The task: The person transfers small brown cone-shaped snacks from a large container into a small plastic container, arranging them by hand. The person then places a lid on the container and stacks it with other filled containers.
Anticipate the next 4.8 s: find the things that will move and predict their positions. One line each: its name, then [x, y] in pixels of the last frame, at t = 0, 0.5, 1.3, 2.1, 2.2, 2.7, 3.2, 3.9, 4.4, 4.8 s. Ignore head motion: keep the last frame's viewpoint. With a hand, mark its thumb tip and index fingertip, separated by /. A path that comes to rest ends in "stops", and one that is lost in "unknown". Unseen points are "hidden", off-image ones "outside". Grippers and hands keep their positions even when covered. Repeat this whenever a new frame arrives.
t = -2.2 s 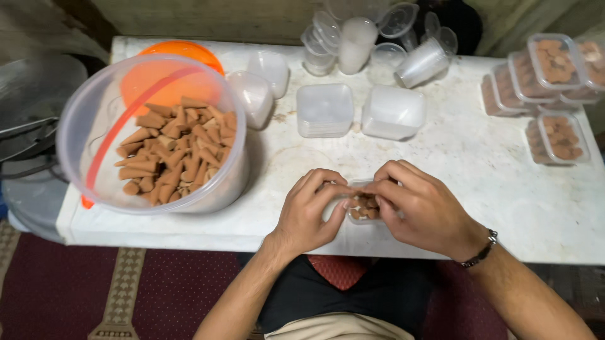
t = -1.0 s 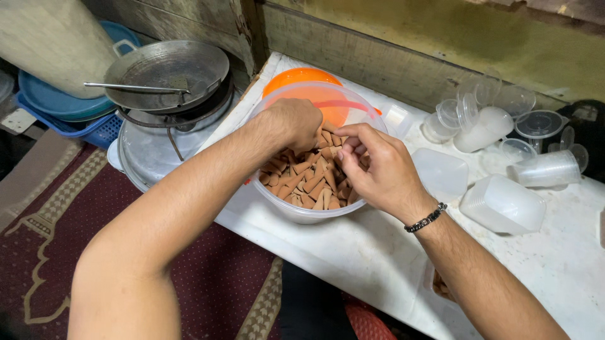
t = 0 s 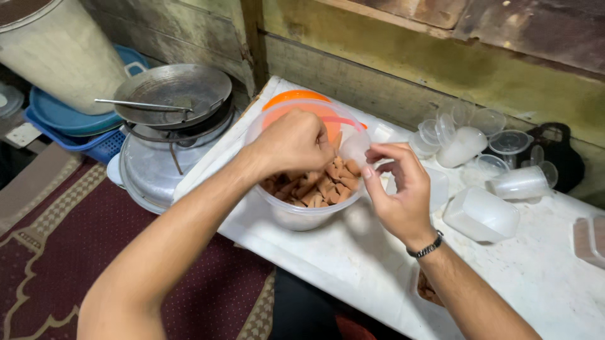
brown cone-shaped snack: hidden [470, 263] [431, 279] [429, 277] [428, 277] [432, 275] hidden hidden hidden hidden
left hand: [322, 150]/[315, 157] [468, 279]/[471, 276] [418, 254]/[423, 257] [419, 259]/[423, 259] [420, 259]/[424, 259] [421, 259]/[426, 258] [400, 262]/[406, 253] [286, 159]/[288, 156] [267, 169]/[273, 163] [269, 164]/[273, 161]
right hand: [366, 166]/[372, 146] [470, 273]/[484, 269] [440, 289]/[441, 285] [434, 284]/[438, 284] [434, 285]/[437, 282] [438, 284]/[440, 277] [423, 235]/[427, 224] [319, 170]/[312, 161] stops

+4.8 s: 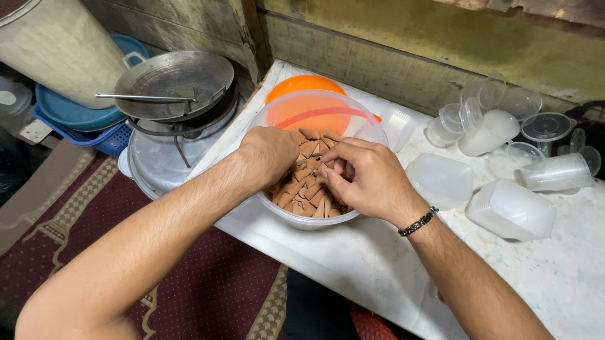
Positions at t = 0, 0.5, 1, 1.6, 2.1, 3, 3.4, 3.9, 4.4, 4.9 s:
brown cone-shaped snack: hidden hidden hidden [482, 294] [484, 288] [458, 290] [457, 288] hidden hidden hidden
left hand: [275, 159]/[281, 155] [269, 174]/[275, 161] [282, 164]/[283, 156] [485, 299]/[499, 293] [442, 267]/[436, 266] [435, 264]/[437, 260] [436, 264]/[439, 261] [436, 271]/[436, 263] [311, 161]/[307, 156] [279, 146]/[280, 150]
right hand: [330, 173]/[323, 163] [330, 173]/[324, 164] [344, 153]/[341, 144] [484, 296]/[469, 279] [493, 301]/[493, 286] [460, 299]/[461, 299] [463, 300]/[462, 300] [462, 267]/[456, 260] [351, 189]/[338, 189] [334, 161]/[324, 152]

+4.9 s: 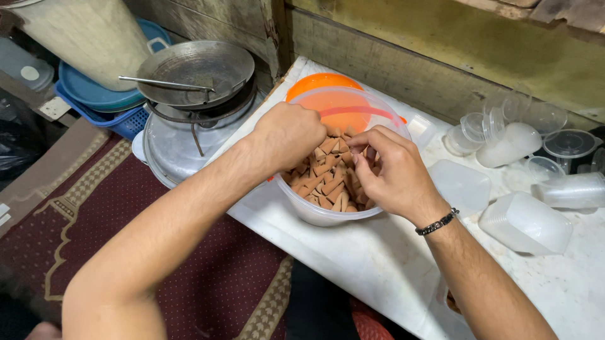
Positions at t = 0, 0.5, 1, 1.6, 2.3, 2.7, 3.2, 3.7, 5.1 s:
brown cone-shaped snack: hidden hidden hidden hidden [524, 316] [507, 304] [474, 299] [467, 299] hidden
left hand: [303, 138]/[304, 143] [302, 135]/[304, 140] [298, 140]/[302, 139] [338, 171]/[325, 164] [515, 322]/[529, 315] [456, 269]/[466, 263] [455, 266]/[464, 261] [456, 279]/[470, 259] [443, 216]/[442, 186]
right hand: [359, 157]/[351, 148] [359, 160]/[351, 151] [361, 160]/[354, 152] [408, 163]/[405, 152] [512, 325]/[515, 307] [516, 321]/[527, 300] [474, 312]/[472, 310] [469, 313]/[464, 310] [478, 268]/[477, 265]

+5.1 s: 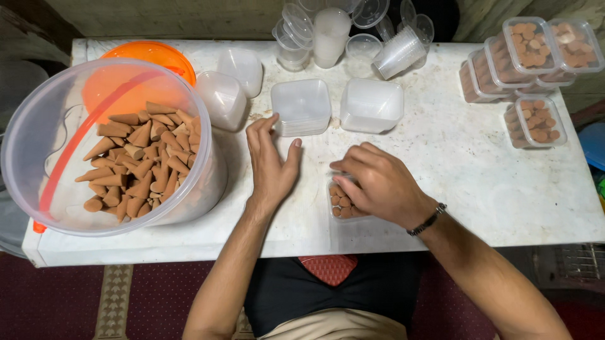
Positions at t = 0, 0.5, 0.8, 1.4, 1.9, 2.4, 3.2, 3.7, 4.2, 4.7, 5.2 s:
left hand: [296, 143]/[277, 115] [299, 131]/[268, 83] [299, 131]/[268, 84] [298, 130]/[269, 84] [300, 131]/[266, 83] [298, 128]/[265, 84] [300, 127]/[264, 85] [299, 131]/[265, 87] [288, 127]/[263, 99] [297, 125]/[294, 124] [297, 127]/[267, 120]
right hand: [335, 176]/[337, 173] [311, 127]/[310, 122] [312, 126]/[314, 124] [310, 126]/[313, 123] [306, 123]/[314, 124] [304, 119]/[315, 123] [306, 119]/[313, 123] [304, 121]/[311, 125] [303, 123]/[305, 123] [301, 122]/[301, 121] [309, 108]/[307, 103]

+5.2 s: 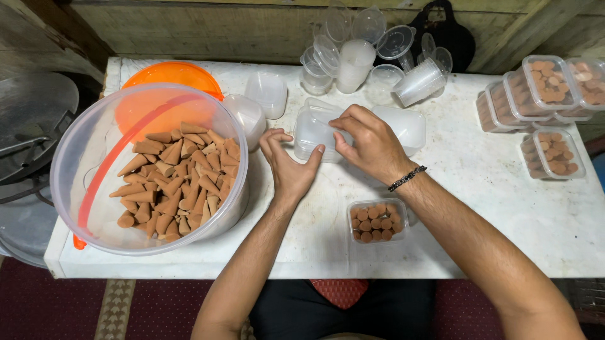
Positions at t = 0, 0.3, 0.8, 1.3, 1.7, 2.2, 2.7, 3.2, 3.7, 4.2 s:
small clear rectangular plastic container: [376, 222] [376, 222] [376, 222] [376, 222] [372, 226] [375, 225] [375, 226] [368, 232] stops
clear rectangular plastic lid: [333, 119] [348, 117] [396, 174] [385, 221] [378, 224] [380, 223] [378, 225] [372, 231] stops
left hand: [321, 149]/[292, 141] [331, 154]/[318, 140] [330, 157]/[320, 141] [346, 195]/[345, 181] [358, 229]/[350, 204] [369, 200]/[366, 171] [356, 196]/[359, 204] [357, 199]/[360, 204] [359, 197]/[364, 203] [368, 200]/[371, 203]
right hand: [335, 132]/[334, 127] [354, 137]/[351, 131] [402, 198]/[399, 195] [388, 245]/[387, 247] [390, 220]/[386, 213] [400, 232]/[400, 223] [379, 193]/[375, 190] [372, 200]/[368, 202] [383, 198]/[375, 202] [379, 201]/[377, 206]

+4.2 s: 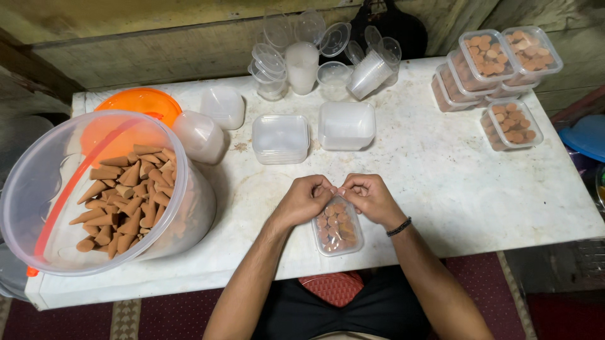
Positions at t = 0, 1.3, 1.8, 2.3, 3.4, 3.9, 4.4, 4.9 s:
left hand: [328, 193]/[332, 196] [319, 193]/[319, 201] [322, 199]/[323, 204] [319, 199]/[317, 206] [320, 203]/[319, 211] [335, 197]/[333, 203] [323, 197]/[324, 202] [332, 192]/[333, 196]

